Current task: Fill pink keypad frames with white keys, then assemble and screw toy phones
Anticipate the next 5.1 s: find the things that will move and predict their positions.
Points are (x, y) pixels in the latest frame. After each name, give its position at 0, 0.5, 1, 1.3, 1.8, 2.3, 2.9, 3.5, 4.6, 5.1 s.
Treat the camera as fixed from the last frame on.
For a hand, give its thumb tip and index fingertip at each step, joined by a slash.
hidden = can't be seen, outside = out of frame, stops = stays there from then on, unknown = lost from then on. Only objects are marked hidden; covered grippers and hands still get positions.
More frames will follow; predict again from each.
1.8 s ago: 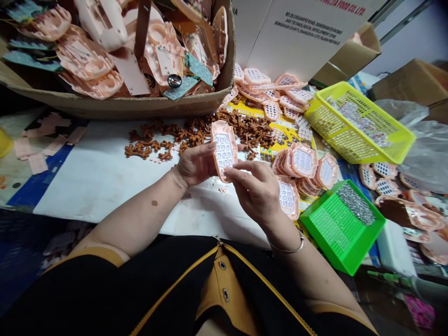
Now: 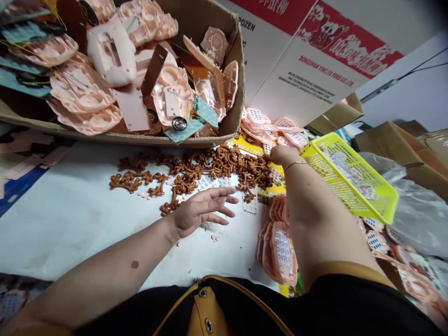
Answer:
pink keypad frame: hidden (268, 157) (180, 166) (171, 160) (182, 157) (176, 158) (218, 204) stops
left hand: (226, 200)/(235, 192) (227, 199)/(233, 188) (161, 159)/(190, 134) (153, 160)/(174, 122) (160, 149)/(180, 131) (158, 150)/(182, 130) (206, 204)/(232, 194) (207, 201)/(230, 197) (213, 205)/(233, 193) (211, 203)/(234, 196)
right hand: (265, 156)/(268, 155) (275, 178)/(273, 181) (230, 207)/(228, 198) (201, 199)/(194, 199) (210, 206)/(207, 207) (212, 200)/(213, 201) (238, 231)/(237, 232) (228, 233)/(217, 225) (236, 238)/(222, 228) (238, 241)/(216, 226)

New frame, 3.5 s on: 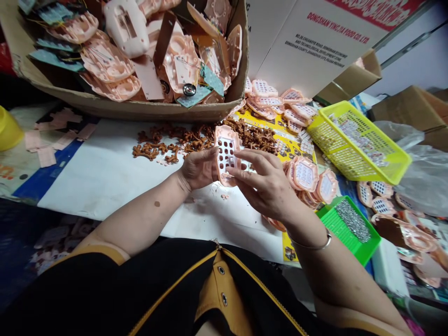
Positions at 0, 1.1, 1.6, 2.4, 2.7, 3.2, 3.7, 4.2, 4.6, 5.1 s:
pink keypad frame: (227, 155) (228, 154) (227, 154) (198, 124) (195, 123) (198, 124) (214, 137) (231, 161) stops
white key sheet: (232, 153) (232, 153) (232, 153) (232, 153) (232, 153) (232, 153) (250, 143) (241, 155) (231, 158) (228, 158)
left hand: (217, 149)/(236, 152) (222, 151)/(239, 149) (220, 150)/(240, 151) (176, 108)/(193, 97) (177, 108)/(198, 98) (185, 119)/(200, 99) (206, 134)/(220, 116) (226, 164)/(242, 154) (223, 163)/(239, 155) (221, 158)/(238, 152)
right hand: (236, 179)/(226, 173) (242, 184)/(230, 177) (244, 187)/(226, 172) (242, 159)/(235, 154) (222, 145)/(222, 142) (240, 162)/(237, 154) (260, 146)/(253, 139) (247, 172)/(245, 158) (238, 174)/(231, 162) (218, 194)/(225, 157)

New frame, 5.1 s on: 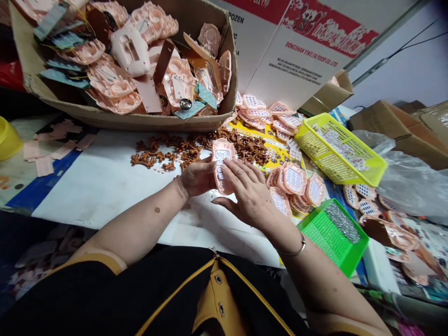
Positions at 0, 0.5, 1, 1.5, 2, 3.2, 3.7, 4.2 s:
pink keypad frame: (224, 165) (225, 165) (238, 175) (249, 199) (247, 203) stops
pink keypad frame: hidden hidden hidden hidden hidden (260, 131) (244, 158) (180, 121)
white key sheet: (223, 164) (224, 163) (238, 175) (249, 198) (247, 203) stops
left hand: (216, 165)/(231, 159) (217, 163)/(232, 160) (232, 166)/(244, 169) (202, 128)/(210, 134) (213, 145)/(216, 145) (214, 145)/(217, 145) (231, 164)/(235, 150) (175, 120)/(177, 93)
right hand: (215, 199)/(220, 164) (212, 197)/(217, 165) (244, 200)/(238, 191) (248, 217)/(244, 213) (241, 119)/(238, 112) (276, 138)/(269, 139) (259, 173)/(253, 169) (228, 173)/(228, 164)

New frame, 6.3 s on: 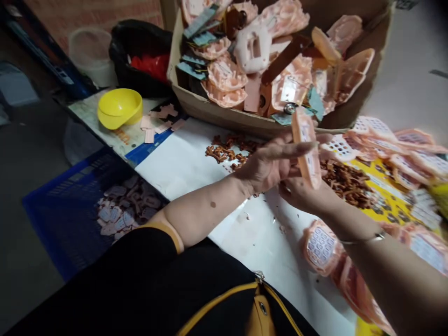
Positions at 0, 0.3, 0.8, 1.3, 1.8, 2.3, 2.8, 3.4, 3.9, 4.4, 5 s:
pink keypad frame: (307, 147) (288, 125) (287, 123) (290, 130) (291, 130) (278, 117) (284, 122) (313, 155) (319, 166) (315, 165) (301, 142)
left hand: (311, 135)/(334, 119) (280, 115)/(309, 95) (277, 113)/(301, 87) (284, 123)/(307, 101) (284, 123)/(303, 99) (265, 105)/(293, 84) (269, 112)/(299, 94) (319, 168)/(331, 129) (324, 178)/(343, 145) (311, 160)/(333, 135) (298, 143)/(313, 110)

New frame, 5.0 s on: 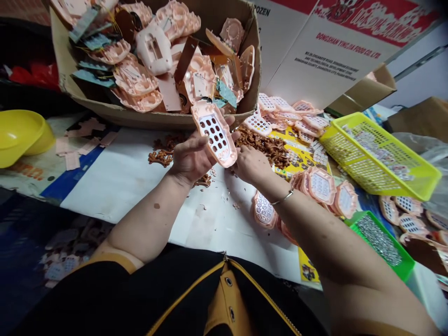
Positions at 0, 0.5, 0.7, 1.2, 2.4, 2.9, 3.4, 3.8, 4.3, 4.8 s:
pink keypad frame: (214, 133) (204, 125) (218, 136) (215, 131) (192, 113) (184, 110) (237, 155) (238, 159) (237, 160) (270, 176)
white key sheet: hidden hidden hidden hidden hidden (260, 149) (274, 148) (250, 151) (237, 162) (270, 175)
left hand: (207, 136)/(217, 105) (194, 125)/(200, 97) (212, 138)/(224, 109) (211, 138)/(223, 112) (187, 114)/(192, 73) (174, 110)/(184, 86) (233, 159)/(246, 131) (228, 158)/(248, 148) (225, 161)/(245, 154) (237, 146)/(252, 144)
right hand: (231, 159)/(235, 160) (268, 149)/(269, 151) (268, 133)/(268, 136) (272, 136)/(277, 134) (238, 170)/(252, 164) (269, 149)/(269, 133) (287, 150)/(285, 148) (270, 164)/(259, 161) (253, 178)/(239, 174) (266, 202)/(261, 190)

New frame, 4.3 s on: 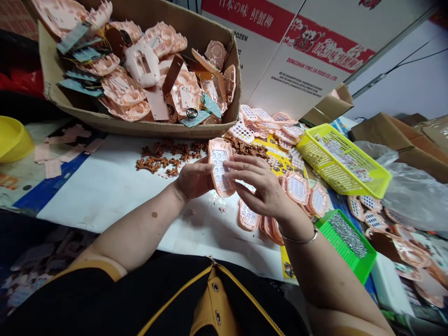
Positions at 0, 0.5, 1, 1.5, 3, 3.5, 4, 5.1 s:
pink keypad frame: (221, 167) (251, 181) (249, 210) stops
white key sheet: (221, 169) (251, 180) (249, 209) stops
white perforated keypad plate: (252, 184) (252, 184) (252, 184) (252, 184) (342, 144) hidden hidden hidden
left hand: (209, 168)/(227, 162) (220, 154)/(234, 152) (218, 152)/(226, 147) (206, 138)/(211, 137) (206, 137)/(211, 140) (200, 137)/(207, 141) (141, 113)/(153, 108) (187, 128)/(189, 134)
right hand: (235, 183)/(222, 180) (247, 205)/(243, 194) (248, 208)/(253, 209) (242, 168)/(250, 169) (342, 147)/(343, 150) unknown

